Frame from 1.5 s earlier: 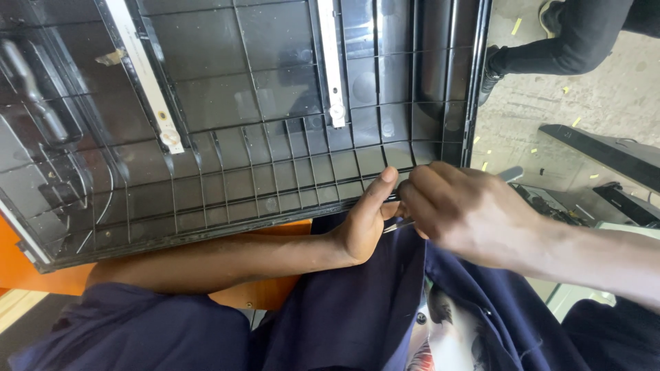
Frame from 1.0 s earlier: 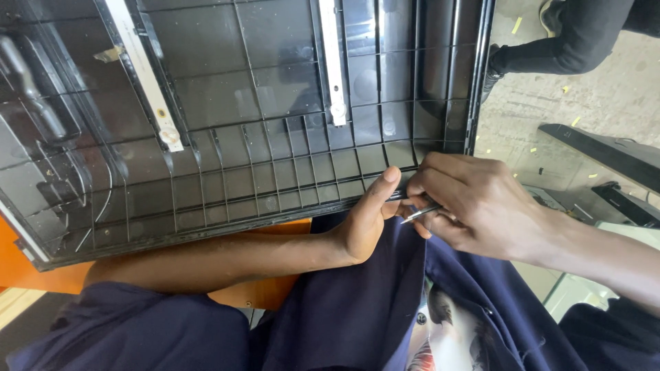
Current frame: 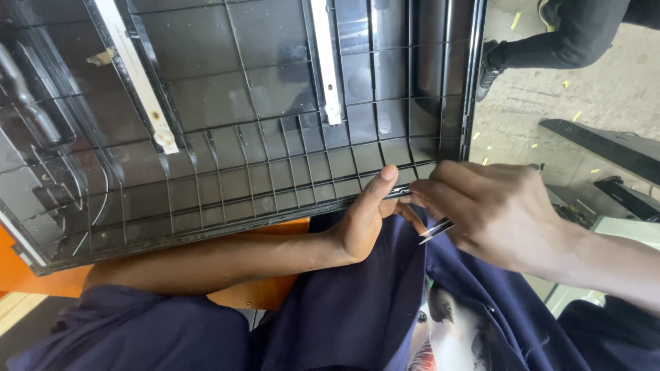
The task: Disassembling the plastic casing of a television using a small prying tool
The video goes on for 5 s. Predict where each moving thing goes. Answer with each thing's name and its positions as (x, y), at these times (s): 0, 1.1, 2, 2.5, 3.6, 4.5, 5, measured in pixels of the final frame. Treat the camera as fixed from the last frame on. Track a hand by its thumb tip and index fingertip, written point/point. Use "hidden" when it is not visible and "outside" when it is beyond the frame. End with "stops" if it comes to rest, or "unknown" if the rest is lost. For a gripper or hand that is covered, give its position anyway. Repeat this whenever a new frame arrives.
black metal tweezers: (440, 228) (436, 208) (473, 205) (569, 186) (442, 189) (427, 193) (436, 193)
left hand: (393, 168)/(428, 201) (391, 167)/(425, 209) (392, 169)/(432, 194) (397, 175)/(443, 202) (384, 189)/(418, 210) (388, 185)/(426, 200) (386, 186)/(420, 205)
right hand: (431, 188)/(419, 189) (409, 189)/(411, 193) (452, 205)/(452, 214) (535, 162)/(551, 205) (432, 190)/(459, 186) (429, 192)/(448, 200) (424, 198)/(449, 199)

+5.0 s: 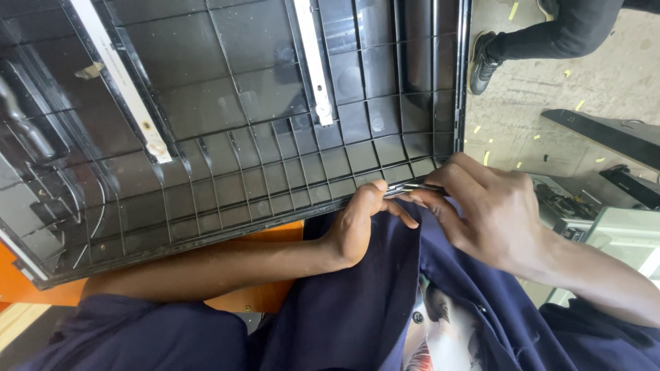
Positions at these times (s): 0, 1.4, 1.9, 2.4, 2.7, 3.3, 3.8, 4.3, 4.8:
black metal tweezers: (429, 188) (433, 182) (430, 183) (429, 188) (432, 193) (396, 213) (411, 205) (430, 187) (529, 185)
left hand: (379, 183)/(416, 201) (413, 201)/(428, 221) (416, 202)/(424, 228) (416, 203)/(427, 229) (411, 204)/(426, 229) (410, 205)/(415, 232) (410, 206)/(419, 234) (410, 207)/(420, 235) (409, 208)/(418, 242)
right hand: (418, 193)/(443, 193) (432, 183)/(451, 184) (433, 186)/(455, 185) (444, 186)/(455, 194) (425, 201)/(431, 180) (406, 202)/(431, 213) (407, 204)/(413, 189) (426, 190)/(414, 190) (521, 202)/(537, 214)

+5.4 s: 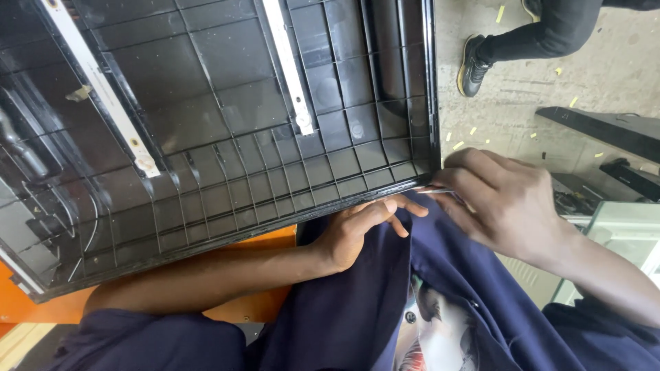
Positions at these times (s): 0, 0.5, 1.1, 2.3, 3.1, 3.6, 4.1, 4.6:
black metal tweezers: (439, 190) (421, 189) (414, 191) (409, 189) (443, 184) (466, 194) (489, 203) (511, 212)
left hand: (389, 203)/(421, 214) (395, 198)/(425, 212) (388, 195)/(421, 212) (387, 194)/(419, 210) (386, 196)/(419, 211) (408, 223)/(427, 208) (409, 228)/(426, 214) (393, 223)/(410, 210)
right hand: (434, 189)/(440, 179) (429, 187)/(424, 186) (425, 188)/(421, 187) (434, 183)/(431, 190) (428, 197)/(426, 184) (482, 208)/(480, 201) (451, 200)/(453, 199) (486, 196)/(486, 208)

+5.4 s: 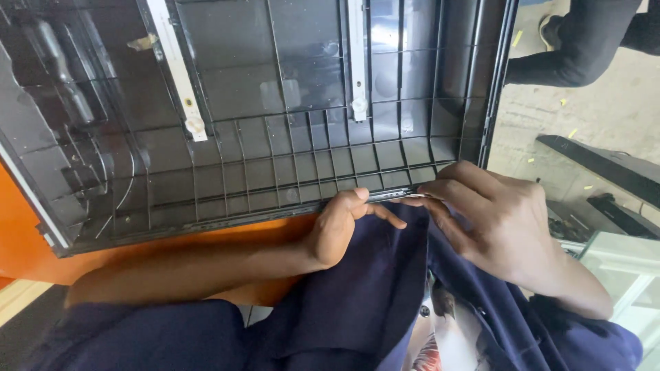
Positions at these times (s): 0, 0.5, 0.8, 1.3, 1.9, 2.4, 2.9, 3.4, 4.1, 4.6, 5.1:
black metal tweezers: (418, 195) (406, 195) (403, 196) (402, 197) (411, 196) (512, 200) (534, 219) (541, 216) (454, 199) stops
left hand: (364, 192)/(405, 209) (366, 193)/(405, 216) (366, 193)/(406, 211) (368, 194)/(405, 211) (367, 193)/(406, 204) (366, 192)/(408, 218) (370, 193)/(380, 232) (368, 192)/(385, 231) (368, 194)/(412, 209) stops
right hand: (421, 202)/(424, 192) (404, 203)/(416, 191) (405, 201)/(415, 195) (407, 203)/(416, 200) (411, 205)/(423, 201) (491, 205)/(493, 206) (507, 206)/(503, 209) (521, 188)/(508, 189) (430, 197)/(416, 193) (413, 197)/(417, 199) (430, 195)/(411, 196)

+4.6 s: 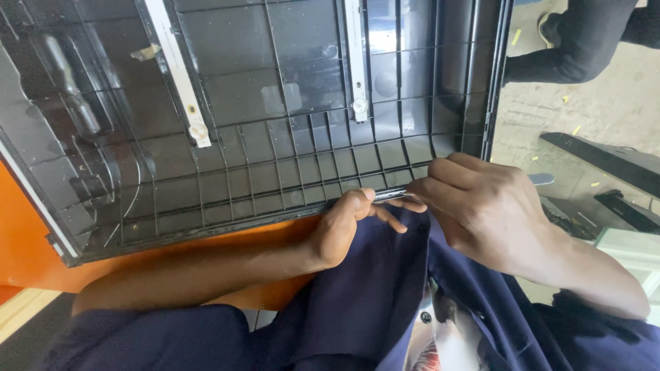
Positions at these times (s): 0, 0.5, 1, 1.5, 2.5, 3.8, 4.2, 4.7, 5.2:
black metal tweezers: (454, 191) (454, 194) (453, 203) (426, 196) (455, 197) (454, 197) (452, 205) (421, 194) (416, 200)
right hand: (415, 193)/(419, 195) (432, 190)/(413, 192) (425, 192)/(415, 197) (430, 190)/(421, 190) (424, 189)/(418, 197) (414, 196)/(413, 195) (416, 199)/(408, 195) (430, 196)/(419, 192) (406, 202)/(410, 191)

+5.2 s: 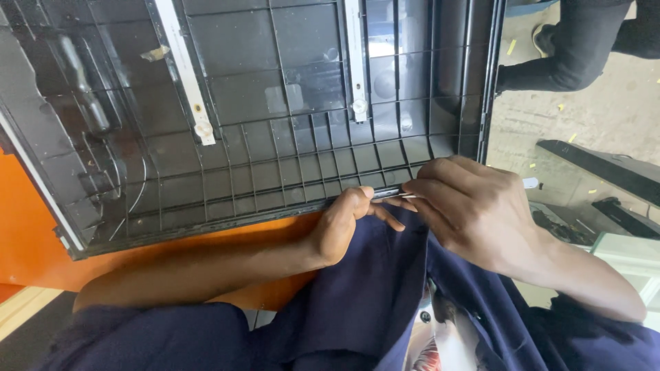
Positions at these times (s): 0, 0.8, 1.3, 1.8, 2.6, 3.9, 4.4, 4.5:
black metal tweezers: (415, 196) (492, 184) (495, 177) (448, 187) (437, 193) (419, 185) (435, 217) (435, 221)
left hand: (369, 190)/(407, 202) (372, 191)/(398, 205) (370, 192)/(374, 211) (369, 187)/(380, 220) (371, 189)/(417, 199) (371, 189)/(415, 204) (409, 220)/(419, 219) (413, 229)/(421, 223)
right hand: (405, 198)/(409, 187) (420, 183)/(424, 210) (411, 186)/(420, 210) (444, 178)/(447, 185) (439, 210)/(423, 180) (446, 189)/(421, 185) (452, 217)/(441, 208) (455, 230)/(439, 213)

